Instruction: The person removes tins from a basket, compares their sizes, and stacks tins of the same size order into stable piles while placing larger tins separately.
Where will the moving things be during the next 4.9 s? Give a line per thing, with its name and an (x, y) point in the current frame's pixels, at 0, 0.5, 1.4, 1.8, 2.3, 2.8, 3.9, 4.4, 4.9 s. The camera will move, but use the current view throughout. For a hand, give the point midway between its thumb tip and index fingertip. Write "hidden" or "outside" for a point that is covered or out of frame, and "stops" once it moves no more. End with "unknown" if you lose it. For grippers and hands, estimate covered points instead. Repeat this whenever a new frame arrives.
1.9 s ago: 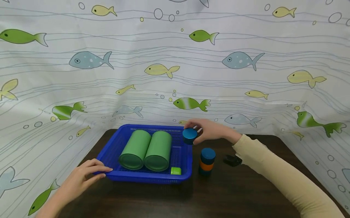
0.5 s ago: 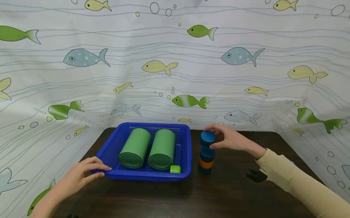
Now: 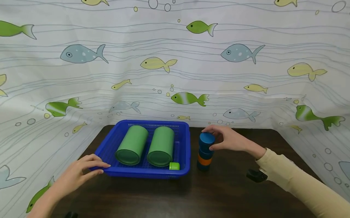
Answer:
right hand: (203, 141) (204, 144) (203, 141) (195, 133) (177, 135) (169, 149) (164, 166) (168, 171) (172, 170)

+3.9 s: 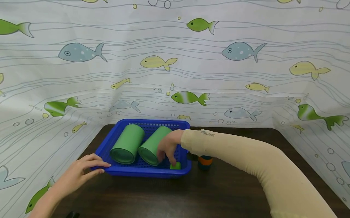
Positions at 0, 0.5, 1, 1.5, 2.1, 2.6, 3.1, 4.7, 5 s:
small lime green round tin: (176, 166) (176, 166) (177, 166) (175, 164) (181, 138) (201, 124) (209, 128) (210, 136) (210, 135)
right hand: (164, 166) (169, 172) (172, 171) (171, 168) (177, 141) (196, 125) (205, 129) (205, 137) (205, 135)

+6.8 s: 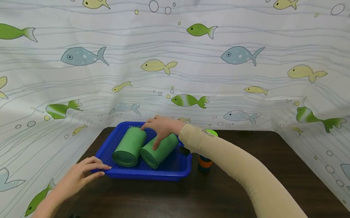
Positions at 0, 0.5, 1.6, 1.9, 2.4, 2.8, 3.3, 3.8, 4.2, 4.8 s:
large green tin can: (159, 150) (159, 150) (159, 149) (159, 149) (156, 148) (150, 140) (152, 126) (204, 89) (227, 98) (239, 109)
right hand: (142, 140) (143, 153) (147, 158) (147, 156) (142, 147) (140, 136) (147, 116) (206, 77) (232, 86) (243, 99)

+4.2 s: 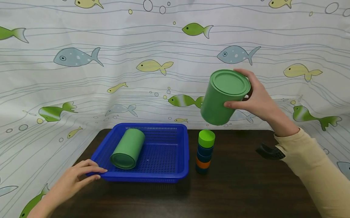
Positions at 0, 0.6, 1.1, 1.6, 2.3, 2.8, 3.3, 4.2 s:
large green tin can: (224, 97) (236, 109) (238, 124) (236, 133) (234, 146) (233, 149) (232, 152) (233, 156)
right hand: (229, 85) (240, 99) (241, 114) (239, 124) (238, 138) (237, 142) (236, 145) (237, 147)

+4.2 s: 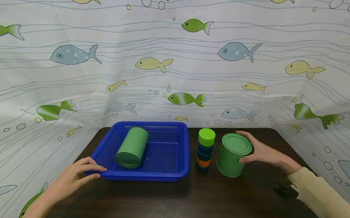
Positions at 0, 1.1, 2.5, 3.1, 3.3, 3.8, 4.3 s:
right hand: (237, 145) (237, 145) (225, 113) (186, 102) (170, 106) (140, 117) (124, 134)

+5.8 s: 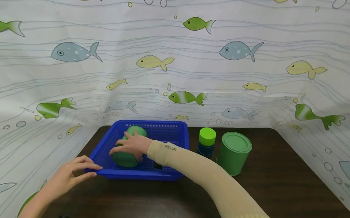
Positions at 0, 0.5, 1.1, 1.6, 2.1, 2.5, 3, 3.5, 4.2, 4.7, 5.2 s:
large green tin can: (130, 147) (130, 146) (130, 146) (130, 145) (131, 142) (128, 138) (127, 131) (132, 112) (160, 92) (187, 86) (213, 90)
right hand: (120, 160) (121, 159) (119, 158) (117, 158) (115, 148) (111, 138) (111, 127) (119, 104) (153, 79) (185, 71) (212, 73)

